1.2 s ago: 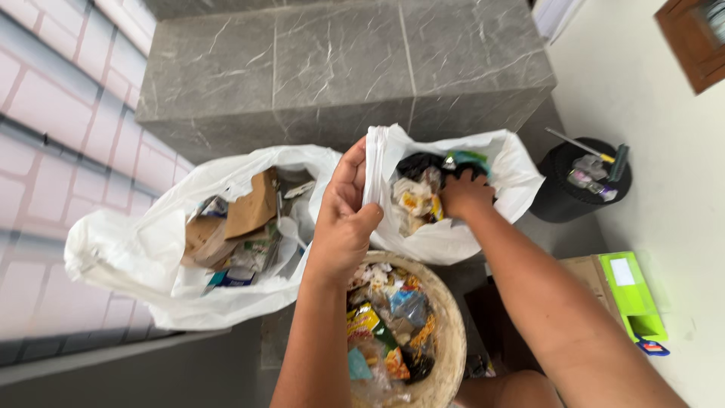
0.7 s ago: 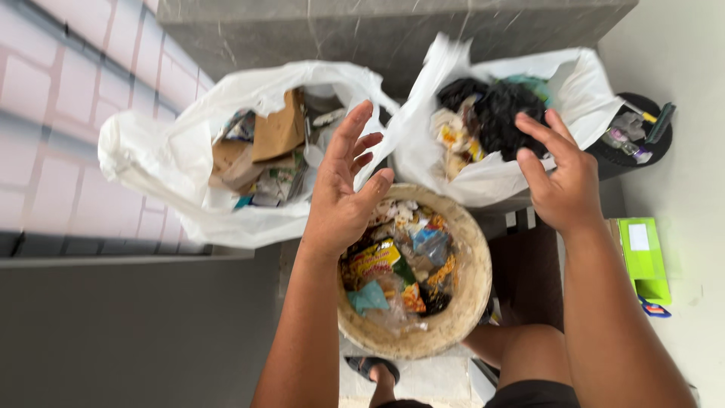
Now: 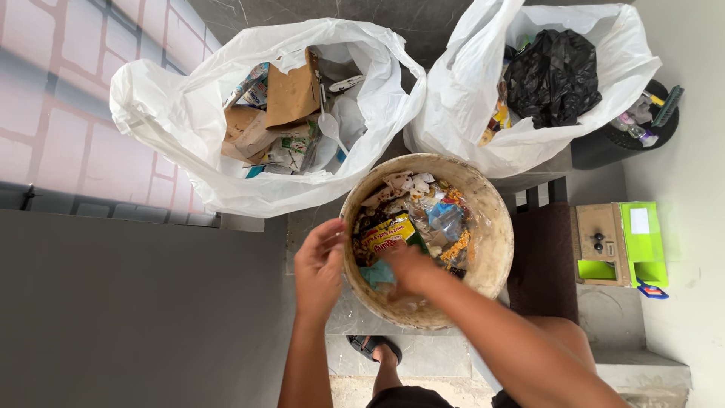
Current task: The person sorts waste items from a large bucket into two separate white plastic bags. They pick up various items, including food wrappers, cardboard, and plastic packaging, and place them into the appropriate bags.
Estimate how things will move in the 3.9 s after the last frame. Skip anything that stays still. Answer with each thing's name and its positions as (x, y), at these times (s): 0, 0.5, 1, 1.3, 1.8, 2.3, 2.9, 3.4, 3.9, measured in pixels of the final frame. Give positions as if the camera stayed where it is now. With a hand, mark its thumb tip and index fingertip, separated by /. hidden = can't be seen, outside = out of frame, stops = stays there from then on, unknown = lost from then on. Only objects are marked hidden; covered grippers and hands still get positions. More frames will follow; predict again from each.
bunch of yellow food wrapper, clear plastic and teal scrap: (389, 256) (393, 258) (387, 254) (383, 269) (396, 271) (440, 228) (458, 219) (619, 52) (504, 79)
left hand: (338, 249)/(341, 223) (326, 277)/(329, 251) (332, 278)/(336, 253) (331, 273)/(335, 252) (336, 273)/(343, 248) (420, 267)/(394, 224) (435, 241)/(437, 226) (504, 88)/(463, 27) (438, 104)/(449, 103)
right hand: (395, 301)/(383, 257) (405, 257)/(398, 252) (391, 258)/(408, 212) (378, 292)/(376, 244) (413, 274)/(390, 264) (455, 233)/(446, 212) (456, 244)/(453, 218) (596, 95)/(599, 81) (469, 119)/(465, 86)

